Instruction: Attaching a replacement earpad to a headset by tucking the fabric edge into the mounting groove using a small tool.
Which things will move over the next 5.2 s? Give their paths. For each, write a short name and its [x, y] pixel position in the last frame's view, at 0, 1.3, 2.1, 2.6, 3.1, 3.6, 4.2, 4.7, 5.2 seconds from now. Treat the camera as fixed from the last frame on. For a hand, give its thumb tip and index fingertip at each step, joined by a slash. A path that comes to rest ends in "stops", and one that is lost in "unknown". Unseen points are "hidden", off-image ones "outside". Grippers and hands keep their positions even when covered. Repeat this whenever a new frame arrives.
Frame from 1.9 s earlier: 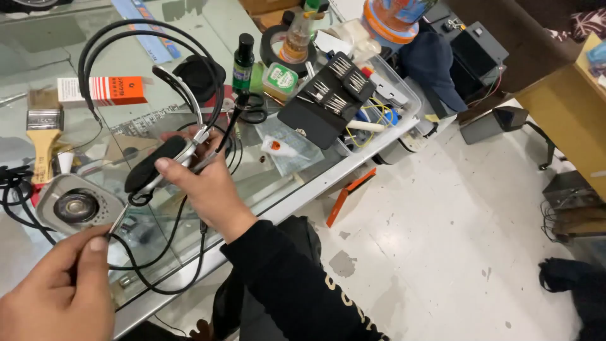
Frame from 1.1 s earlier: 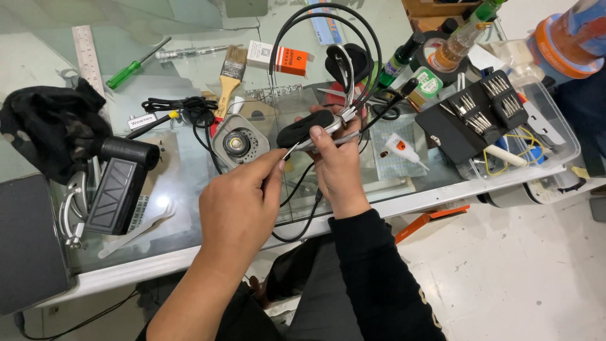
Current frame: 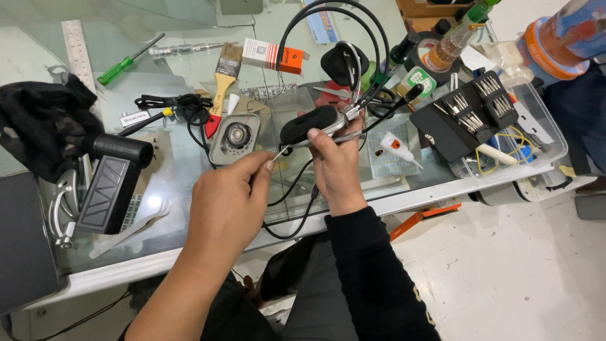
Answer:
small black-handled screwdriver: [273, 161] [278, 155] [281, 150] [281, 150] [281, 151] [291, 141] [301, 119] [283, 110] [321, 148]
left hand: [265, 166]/[276, 158] [270, 162]/[284, 154] [275, 156]/[287, 144] [274, 154]/[287, 144] [274, 157]/[285, 154] [297, 141]/[296, 149] [294, 131]/[283, 113] [299, 125]/[298, 127] [304, 127]/[309, 126]
right hand: [308, 132]/[339, 110] [323, 126]/[341, 107] [320, 125]/[338, 110] [316, 128]/[339, 106] [284, 149]/[337, 102] [284, 145]/[345, 102] [295, 132]/[344, 100] [282, 143]/[337, 103] [300, 131]/[339, 105]

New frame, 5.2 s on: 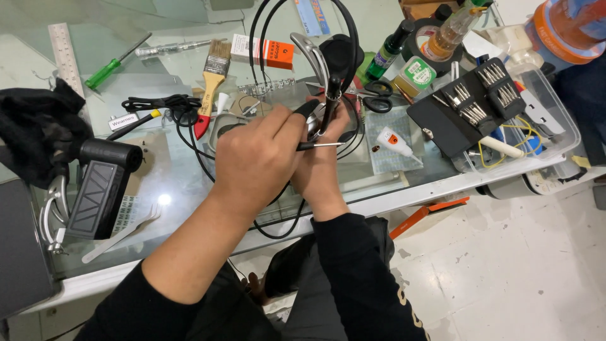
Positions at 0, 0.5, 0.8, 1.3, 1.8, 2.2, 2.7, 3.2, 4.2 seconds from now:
small black-handled screwdriver: [309, 146] [254, 133] [275, 133] [279, 132] [280, 136] [280, 138] [282, 137] stops
left hand: [291, 124]/[296, 124] [272, 128]/[290, 117] [266, 144]/[267, 140] [266, 139]/[269, 144] [269, 150]/[269, 156] [264, 149]/[260, 161] [268, 146]/[261, 163] [259, 151]/[268, 155] [273, 162]/[283, 144]
right hand: [291, 128]/[331, 100] [283, 131]/[328, 99] [283, 133]/[332, 101] [277, 133]/[331, 100] [282, 131]/[333, 98] [283, 133]/[330, 98] [284, 134]/[334, 96] [285, 131]/[329, 96] [323, 127]/[336, 103]

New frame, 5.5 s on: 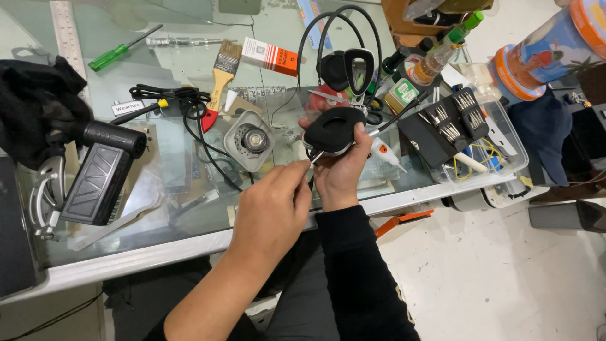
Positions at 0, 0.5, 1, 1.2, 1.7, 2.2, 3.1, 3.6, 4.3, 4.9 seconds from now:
black and silver headset with earpad: [337, 123] [344, 115] [339, 106] [335, 110] [335, 116] [336, 122] [333, 120] [338, 118] [339, 96] [332, 102]
small black-handled screwdriver: [312, 161] [289, 185] [296, 117] [294, 116] [282, 114] [281, 116] [280, 106] [286, 113] [299, 96] [280, 92]
left hand: [302, 179]/[310, 167] [304, 185]/[281, 198] [306, 113]/[300, 104] [310, 126]/[302, 121] [306, 120]/[304, 121] [300, 126]/[299, 128] [295, 120]/[298, 112] [303, 118]/[301, 115] [308, 96]/[304, 92] [297, 104]/[298, 112]
right hand: [362, 121]/[334, 112] [366, 121]/[349, 105] [338, 125]/[350, 100] [331, 123]/[341, 104] [329, 116]/[332, 116] [338, 124]/[337, 114] [340, 116]/[331, 112] [342, 114]/[333, 108] [334, 90]/[345, 79] [333, 111]/[334, 98]

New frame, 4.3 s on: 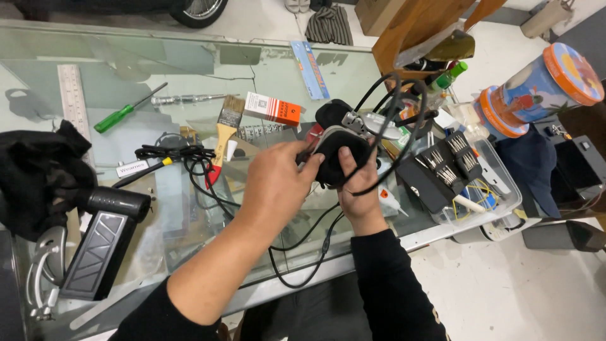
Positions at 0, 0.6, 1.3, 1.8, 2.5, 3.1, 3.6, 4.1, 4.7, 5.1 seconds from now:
black and silver headset with earpad: [343, 152] [336, 157] [342, 159] [342, 162] [344, 156] [341, 155] [340, 159] [345, 152] [334, 156] [329, 161]
small black-handled screwdriver: [305, 154] [287, 151] [295, 156] [296, 155] [301, 162] [298, 161] [297, 156] [304, 166] [289, 153] [283, 151]
left hand: [314, 155]/[309, 149] [303, 162]/[304, 169] [307, 161]/[307, 159] [311, 165]/[312, 165] [317, 174]/[317, 168] [309, 167]/[308, 174] [318, 171]/[313, 167] [319, 164]/[321, 150] [306, 160]/[303, 162] [302, 155]/[303, 151]
right hand: [337, 145]/[346, 133] [336, 163]/[337, 150] [355, 157]/[343, 145] [337, 164]/[363, 135] [350, 151]/[344, 141] [357, 141]/[346, 143] [357, 147]/[337, 136] [363, 149]/[360, 137] [334, 155]/[334, 137] [329, 164]/[355, 138]

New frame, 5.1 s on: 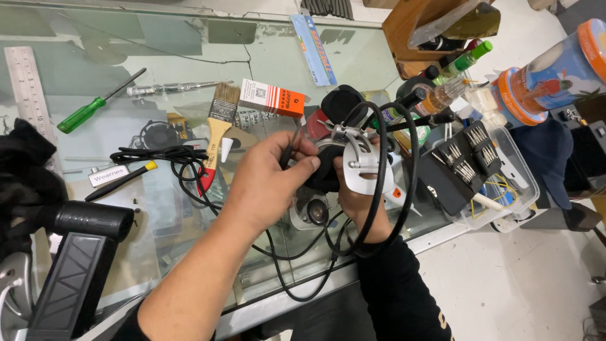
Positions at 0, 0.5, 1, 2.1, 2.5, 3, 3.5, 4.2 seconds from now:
black and silver headset with earpad: [339, 161] [334, 162] [325, 170] [369, 163] [364, 169] [361, 170] [355, 169] [356, 163]
small black-handled screwdriver: [287, 153] [280, 145] [280, 145] [316, 163] [326, 173] [329, 172] [317, 160] [299, 142]
left hand: [310, 159]/[311, 153] [310, 158]/[311, 147] [307, 164]/[310, 146] [318, 174]/[332, 142] [324, 180]/[334, 173] [313, 180]/[330, 173] [320, 188]/[328, 180] [309, 148]/[285, 157]
right hand: [337, 161]/[367, 132] [327, 156]/[349, 134] [360, 150]/[352, 143] [387, 157]/[363, 126] [378, 162]/[357, 116] [376, 163]/[359, 117] [364, 162]/[352, 118] [361, 164]/[366, 125]

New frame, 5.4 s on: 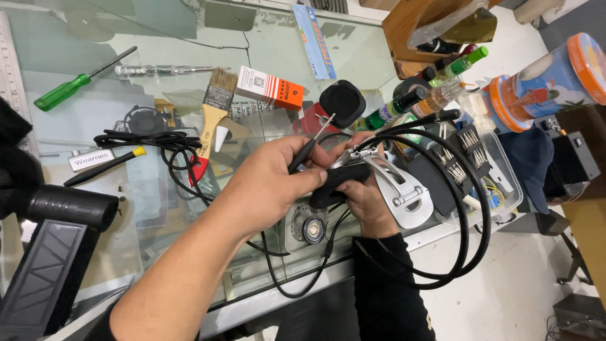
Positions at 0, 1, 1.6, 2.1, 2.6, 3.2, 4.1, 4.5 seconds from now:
black and silver headset with earpad: [348, 174] [363, 178] [350, 176] [346, 172] [346, 173] [347, 173] [354, 169] [362, 174]
small black-handled screwdriver: [304, 152] [320, 177] [324, 175] hidden hidden [319, 170] [328, 171] hidden
left hand: [321, 175]/[323, 167] [317, 182]/[315, 177] [304, 190]/[311, 183] [315, 186]/[313, 179] [317, 180]/[302, 189] [310, 188]/[304, 181] [304, 184]/[301, 193] [321, 197]/[323, 197]
right hand: [339, 185]/[352, 147] [375, 173]/[349, 139] [356, 169]/[334, 136] [355, 185]/[337, 134] [347, 171]/[338, 138] [349, 169]/[342, 135] [363, 163]/[346, 135] [379, 169]/[346, 134]

